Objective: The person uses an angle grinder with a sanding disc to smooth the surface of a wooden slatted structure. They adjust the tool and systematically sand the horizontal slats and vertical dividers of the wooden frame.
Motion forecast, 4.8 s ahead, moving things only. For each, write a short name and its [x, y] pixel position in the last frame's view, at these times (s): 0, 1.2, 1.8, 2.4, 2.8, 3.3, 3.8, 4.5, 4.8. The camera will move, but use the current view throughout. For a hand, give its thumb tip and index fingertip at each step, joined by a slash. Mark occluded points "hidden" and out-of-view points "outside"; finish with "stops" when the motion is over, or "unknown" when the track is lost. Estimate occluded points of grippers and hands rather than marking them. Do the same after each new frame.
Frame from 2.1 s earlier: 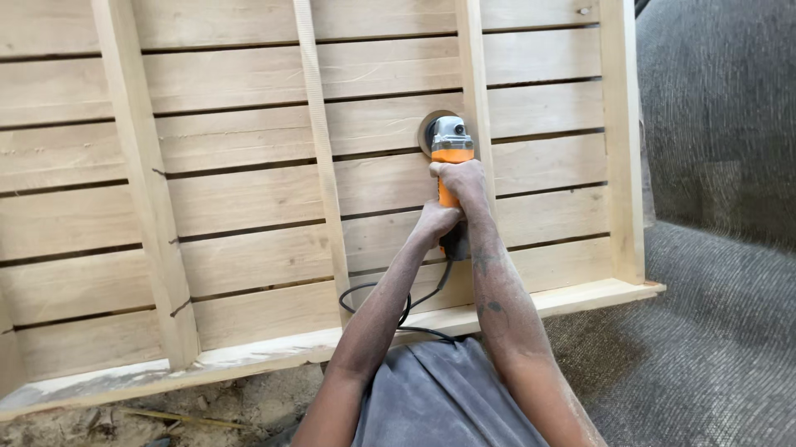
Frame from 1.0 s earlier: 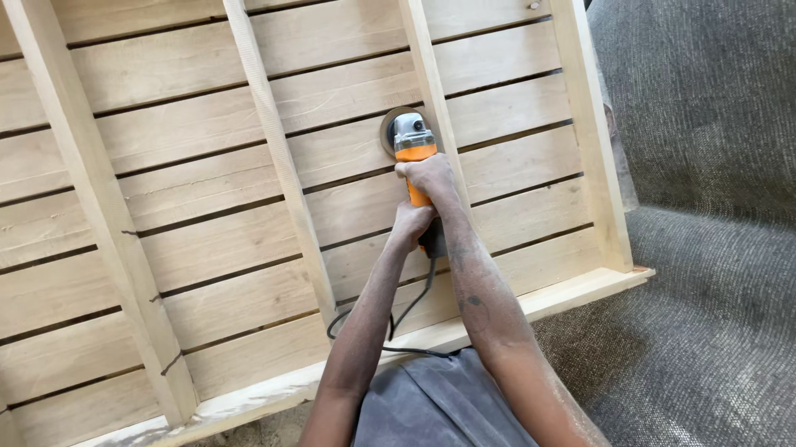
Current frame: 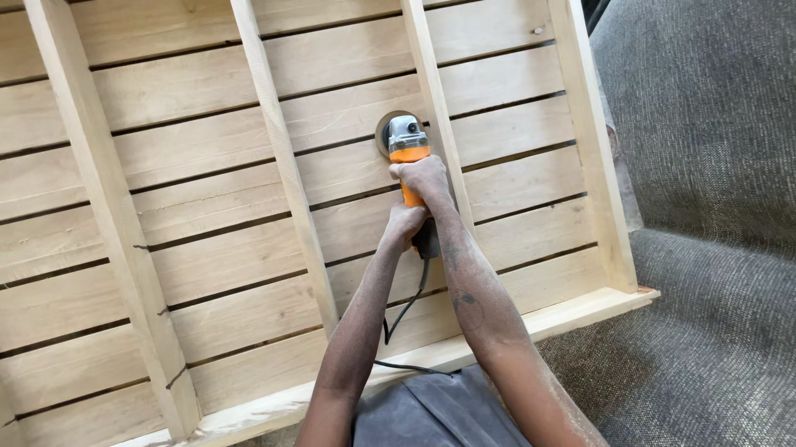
orange corded angle grinder: [413, 174] [425, 205] [362, 204] [341, 202] [345, 211] [349, 224] [409, 213] [372, 220] [350, 225]
left hand: [436, 207]/[428, 205] [443, 237]/[438, 233] [389, 234]/[384, 232] [371, 231]/[365, 230] [373, 239]/[366, 238] [378, 252]/[372, 251] [427, 247]/[422, 245] [396, 250]/[393, 246] [378, 254]/[374, 252]
right hand: [395, 172]/[414, 171] [404, 202]/[420, 202] [341, 205]/[356, 200] [319, 204]/[338, 198] [322, 214]/[341, 205] [326, 227]/[346, 218] [388, 211]/[410, 208] [351, 219]/[372, 215] [330, 230]/[350, 219]

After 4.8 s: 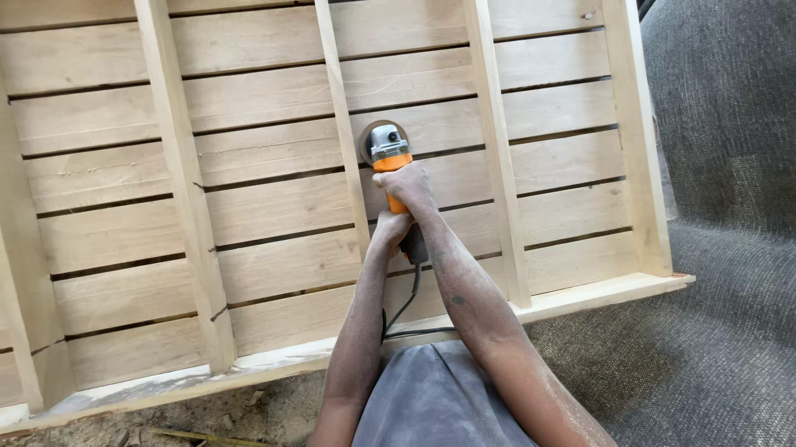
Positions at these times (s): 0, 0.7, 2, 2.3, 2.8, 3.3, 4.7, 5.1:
orange corded angle grinder: [397, 183] [446, 173] [461, 160] [420, 158] [448, 160] [465, 151] [405, 131] [389, 125]
left hand: [421, 212]/[415, 213] [467, 203]/[461, 204] [476, 194]/[468, 195] [438, 192]/[434, 197] [467, 191]/[460, 195] [481, 185]/[475, 191] [429, 159]/[421, 164] [414, 152]/[405, 162]
right hand: [379, 183]/[397, 177] [429, 168]/[449, 169] [445, 154]/[465, 157] [403, 154]/[425, 154] [433, 153]/[455, 153] [451, 148]/[466, 151] [387, 127]/[407, 127] [369, 124]/[388, 118]

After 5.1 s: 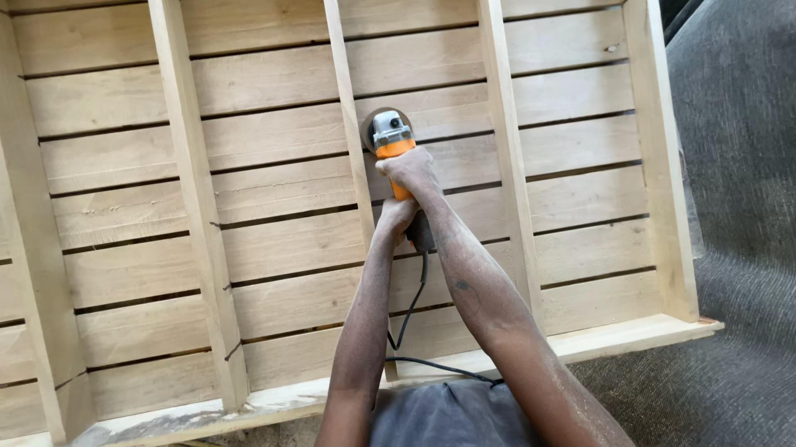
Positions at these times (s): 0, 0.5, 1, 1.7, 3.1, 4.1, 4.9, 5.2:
orange corded angle grinder: [400, 169] [399, 170] [423, 169] [473, 162] [398, 166] [452, 159] [468, 143] [421, 140]
left hand: [425, 197]/[416, 203] [426, 194]/[418, 200] [451, 195]/[438, 199] [494, 194]/[482, 197] [420, 198]/[425, 199] [470, 193]/[472, 194] [481, 178]/[481, 182] [439, 174]/[443, 176]
right hand: [380, 171]/[400, 162] [378, 172]/[399, 164] [404, 170]/[424, 166] [456, 162]/[473, 160] [378, 163]/[393, 161] [432, 155]/[450, 152] [451, 135]/[458, 140] [405, 137]/[426, 136]

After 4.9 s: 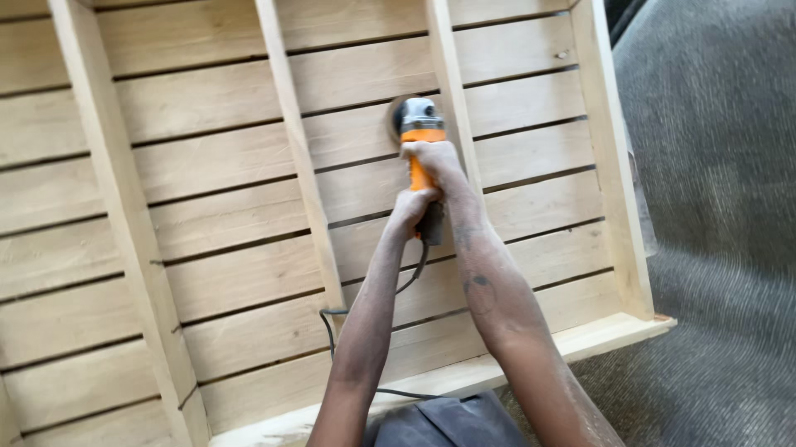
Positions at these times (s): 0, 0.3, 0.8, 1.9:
orange corded angle grinder: [424, 159] [376, 157] [416, 154] [393, 146]
left hand: [439, 194]/[440, 197] [397, 191]/[402, 192] [434, 189]/[438, 190] [410, 179]/[414, 182]
right hand: [405, 152]/[414, 155] [357, 156]/[381, 153] [397, 150]/[417, 151] [374, 144]/[389, 145]

